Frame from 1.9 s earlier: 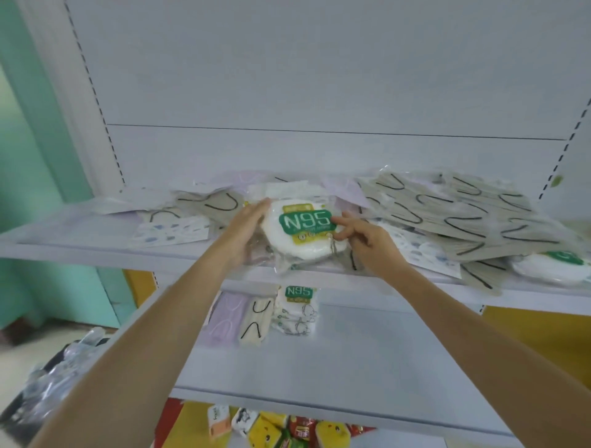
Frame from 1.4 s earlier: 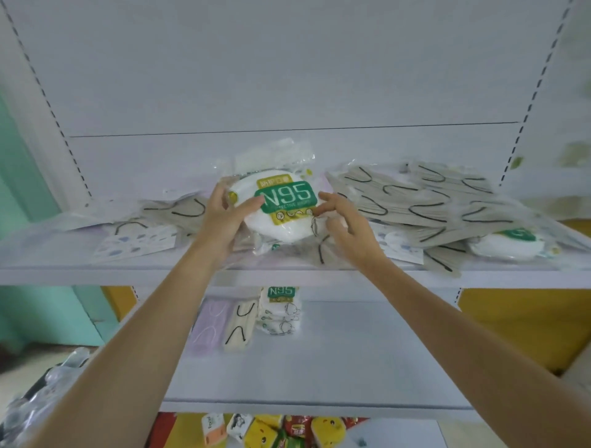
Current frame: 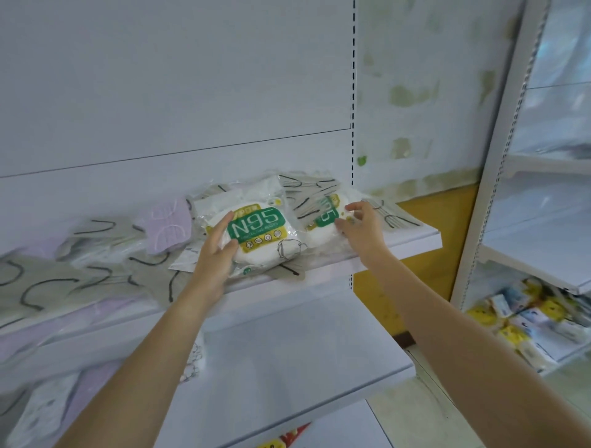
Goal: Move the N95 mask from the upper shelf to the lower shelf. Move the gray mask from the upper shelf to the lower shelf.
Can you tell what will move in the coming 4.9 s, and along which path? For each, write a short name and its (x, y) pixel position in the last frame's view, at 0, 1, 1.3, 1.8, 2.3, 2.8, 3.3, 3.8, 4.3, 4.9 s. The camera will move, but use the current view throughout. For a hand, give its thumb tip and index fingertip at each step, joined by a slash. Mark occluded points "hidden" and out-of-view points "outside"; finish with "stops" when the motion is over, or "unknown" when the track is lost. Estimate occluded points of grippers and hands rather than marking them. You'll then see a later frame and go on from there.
stack of N95 mask packs: (254, 231) (215, 234) (93, 326) outside (176, 397) (174, 384) stops
stack of gray masks: (37, 284) (37, 284) (37, 284) (37, 284) (37, 284) (37, 284) (37, 284) (37, 284) (37, 284) outside
left hand: (234, 240)/(233, 209) (175, 232)/(186, 230) (57, 364)/(63, 326) outside (161, 408)/(149, 408) (160, 412)/(148, 393) outside/(67, 441) outside outside outside
right hand: (336, 218)/(345, 207) (249, 211)/(267, 175) (125, 297)/(158, 241) outside (195, 401)/(203, 395) (197, 393)/(215, 376) outside/(120, 432) outside (11, 308)/(28, 286) outside/(8, 295)

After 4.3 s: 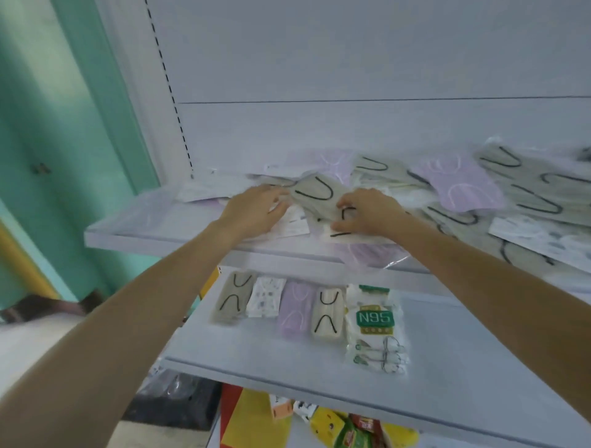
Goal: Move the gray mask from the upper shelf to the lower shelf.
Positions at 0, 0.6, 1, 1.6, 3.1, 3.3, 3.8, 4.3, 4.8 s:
stack of gray masks: (319, 195) (253, 209) (242, 201) (225, 204) (289, 202) (284, 205) (285, 203) (286, 200) (283, 198)
left hand: (286, 200)/(287, 188) (244, 187)/(253, 177) (224, 185)/(223, 172) (210, 187)/(211, 173) (270, 201)/(277, 183) (272, 189)/(281, 190) (261, 207)/(259, 175) (258, 207)/(272, 185) (269, 189)/(273, 183)
right hand: (334, 221)/(337, 205) (303, 220)/(318, 207) (300, 200)/(310, 204) (224, 194)/(231, 210) (363, 186)/(366, 199) (320, 160)/(315, 162) (345, 200)/(354, 185) (382, 188)/(392, 181) (305, 159)/(305, 178)

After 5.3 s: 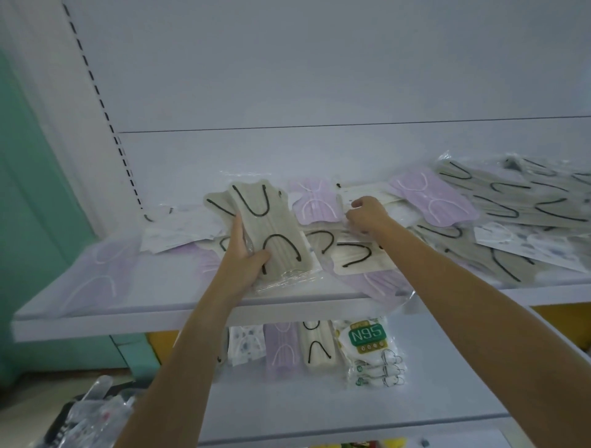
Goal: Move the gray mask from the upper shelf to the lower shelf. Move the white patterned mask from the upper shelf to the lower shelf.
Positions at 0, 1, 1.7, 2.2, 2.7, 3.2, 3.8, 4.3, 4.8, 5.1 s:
stack of gray masks: (270, 229) (270, 230) (282, 225) (273, 206) (196, 404) (202, 377) (209, 338) (201, 352) stops
left hand: (268, 249)/(245, 208) (269, 250)/(250, 209) (255, 221)/(249, 208) (262, 241)/(225, 190) (187, 431)/(188, 387) (196, 397)/(181, 383) (190, 350)/(194, 342) (168, 388)/(175, 371) (135, 335)/(157, 324) (184, 261)/(191, 250)
right hand: (349, 215)/(354, 203) (341, 216)/(333, 203) (294, 218)/(293, 195) (287, 216)/(299, 170) (198, 420)/(215, 366) (218, 413)/(231, 383) (218, 353)/(219, 346) (213, 397)/(208, 376) (149, 392)/(137, 373) (217, 287)/(220, 264)

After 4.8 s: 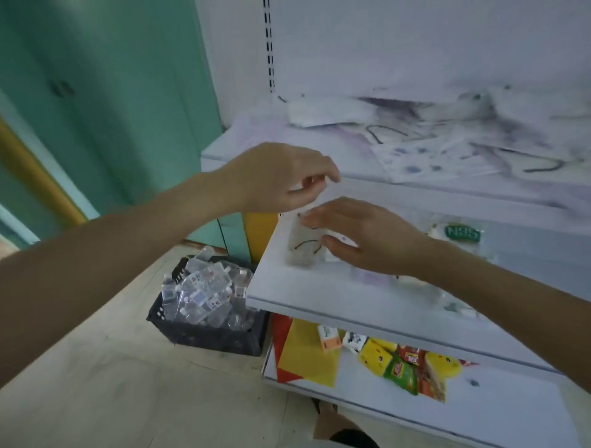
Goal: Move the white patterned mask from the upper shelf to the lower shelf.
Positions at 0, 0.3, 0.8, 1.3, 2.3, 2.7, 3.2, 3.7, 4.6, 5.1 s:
stack of white patterned masks: (434, 159) (434, 159) (437, 152) (385, 121) (327, 58) (323, 70) (323, 94) (287, 91) (291, 84) (307, 102)
left hand: (321, 181)/(332, 180) (350, 131)/(351, 124) (408, 161)/(388, 136) (349, 118)/(364, 103) (280, 79)/(276, 77) (299, 94)/(285, 74) (299, 94)/(288, 73) (271, 100)/(253, 79) (279, 81)/(266, 69) (305, 91)/(285, 96)
right hand: (320, 236)/(306, 219) (382, 163)/(381, 143) (412, 197)/(406, 173) (407, 127)/(399, 119) (365, 64)/(361, 68) (359, 75)/(359, 74) (339, 91)/(345, 104) (334, 131)/(340, 115) (354, 67)/(358, 89) (339, 118)/(349, 111)

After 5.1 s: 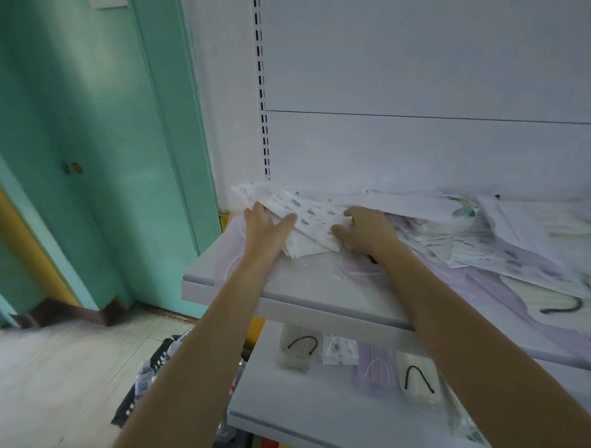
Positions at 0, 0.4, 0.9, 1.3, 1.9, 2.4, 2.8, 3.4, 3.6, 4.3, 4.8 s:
stack of white patterned masks: (300, 220) (294, 218) (289, 222) (296, 206) (334, 153) (384, 177) (297, 387) (354, 374) (355, 347) (343, 335) (340, 350)
left hand: (299, 209)/(279, 207) (272, 216)/(237, 176) (261, 219)/(259, 201) (292, 217)/(283, 194) (332, 177)/(285, 131) (360, 186)/(357, 148) (283, 407)/(281, 352) (337, 397)/(329, 374) (337, 364)/(329, 346) (329, 372)/(328, 351) (304, 386)/(316, 378)
right hand: (334, 226)/(344, 215) (343, 226)/(346, 213) (369, 185)/(371, 188) (312, 216)/(320, 202) (365, 181)/(364, 160) (401, 225)/(422, 180) (316, 412)/(323, 359) (375, 394)/(371, 375) (368, 372)/(369, 351) (353, 343)/(360, 331) (356, 395)/(340, 366)

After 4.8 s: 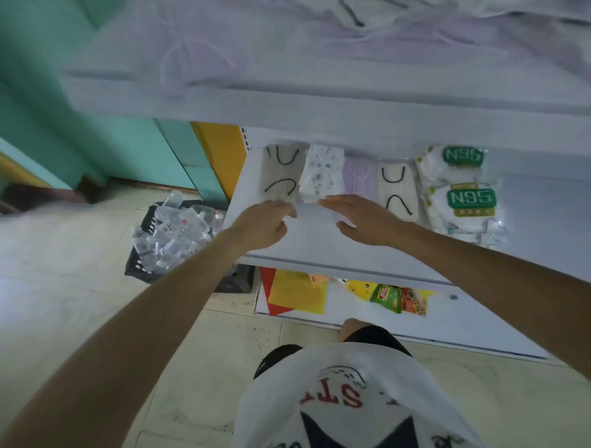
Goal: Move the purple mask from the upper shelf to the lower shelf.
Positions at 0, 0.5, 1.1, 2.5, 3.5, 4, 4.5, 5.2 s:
stack of purple masks: (189, 46) (189, 46) (220, 49) outside outside outside outside (199, 116)
left hand: (283, 217)/(295, 209) (202, 137)/(224, 93) (191, 53)/(184, 25) outside outside outside outside (176, 118)/(184, 101)
right hand: (337, 219)/(320, 196) (284, 183)/(252, 171) (299, 33)/(320, 43) outside outside outside (365, 90)/(373, 36) (174, 96)/(150, 70)

